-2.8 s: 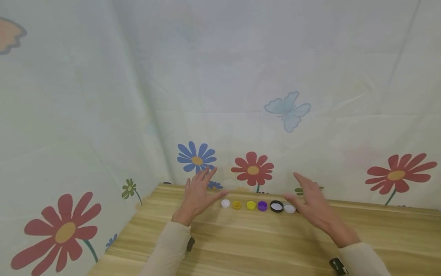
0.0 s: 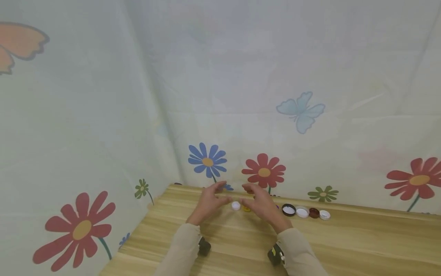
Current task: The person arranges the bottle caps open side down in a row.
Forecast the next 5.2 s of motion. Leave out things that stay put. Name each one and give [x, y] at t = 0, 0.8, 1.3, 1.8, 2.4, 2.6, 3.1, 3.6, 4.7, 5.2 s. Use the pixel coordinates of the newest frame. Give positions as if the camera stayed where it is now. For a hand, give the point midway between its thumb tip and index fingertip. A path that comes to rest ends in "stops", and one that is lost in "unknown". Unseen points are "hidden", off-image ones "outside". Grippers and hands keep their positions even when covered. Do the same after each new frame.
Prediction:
small white bottle cap: [236, 205] [236, 205] [236, 205] [236, 205] [236, 205] [236, 205] [237, 201] [237, 197] [239, 200] [239, 202]
left hand: [225, 189] [228, 197] [229, 200] [229, 202] [230, 203] [230, 203] [231, 199] [230, 196] [233, 198] [233, 199]
right hand: [237, 191] [233, 195] [234, 199] [233, 201] [234, 203] [234, 203] [232, 199] [233, 196] [236, 200] [236, 200]

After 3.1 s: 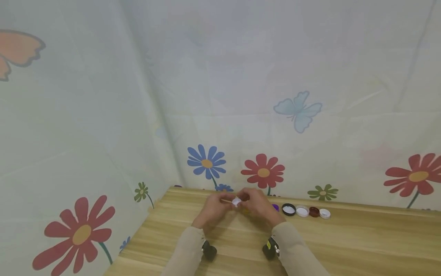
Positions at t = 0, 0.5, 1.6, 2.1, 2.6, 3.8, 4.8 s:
small white bottle cap: [236, 202] [237, 198] [239, 201] [239, 203] [238, 204] [237, 209] [235, 217]
left hand: [231, 200] [230, 197] [232, 199] [232, 200] [233, 202] [233, 208] [231, 217]
right hand: [232, 200] [233, 197] [236, 201] [236, 201] [236, 202] [234, 209] [234, 217]

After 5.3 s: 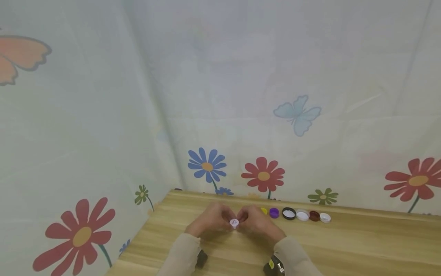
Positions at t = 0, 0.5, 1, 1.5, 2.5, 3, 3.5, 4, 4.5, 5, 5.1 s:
left hand: [230, 223] [228, 223] [228, 223] [231, 220] [238, 208] stops
right hand: [233, 223] [233, 224] [232, 223] [233, 222] [246, 204] [248, 203] [246, 206] stops

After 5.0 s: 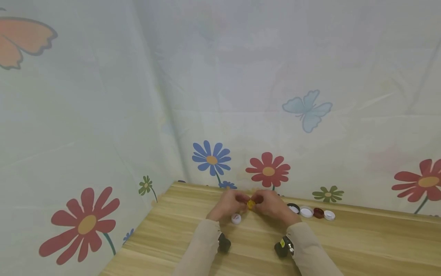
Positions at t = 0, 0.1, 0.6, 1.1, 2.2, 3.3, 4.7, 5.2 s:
orange-yellow bottle cap: [251, 204] [250, 203] [250, 201] [252, 202] [253, 204] [252, 207] [252, 217] [251, 220]
left hand: [244, 202] [243, 201] [243, 199] [244, 201] [246, 203] [245, 206] [246, 217] [244, 219]
right hand: [247, 202] [247, 202] [248, 199] [250, 200] [250, 203] [250, 207] [250, 217] [249, 219]

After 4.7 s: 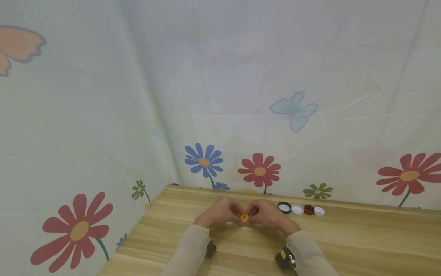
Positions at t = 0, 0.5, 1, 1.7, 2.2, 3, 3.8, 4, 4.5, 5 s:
left hand: [239, 217] [238, 219] [237, 220] [240, 213] [246, 204] [251, 204] stops
right hand: [243, 217] [242, 219] [242, 220] [245, 213] [255, 198] [256, 202] stops

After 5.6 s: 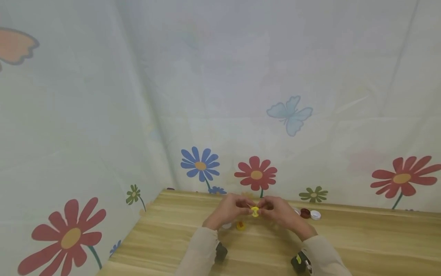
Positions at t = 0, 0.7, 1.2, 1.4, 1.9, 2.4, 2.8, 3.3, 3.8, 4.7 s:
bright yellow bottle cap: [255, 212] [256, 217] [256, 220] [256, 222] [256, 225] stops
left hand: [248, 207] [250, 216] [250, 219] [250, 221] [249, 224] [249, 224] [250, 225] [252, 213] [259, 207] [259, 211]
right hand: [252, 209] [254, 217] [254, 221] [254, 222] [255, 224] [255, 225] [255, 226] [259, 209] [265, 203] [263, 210]

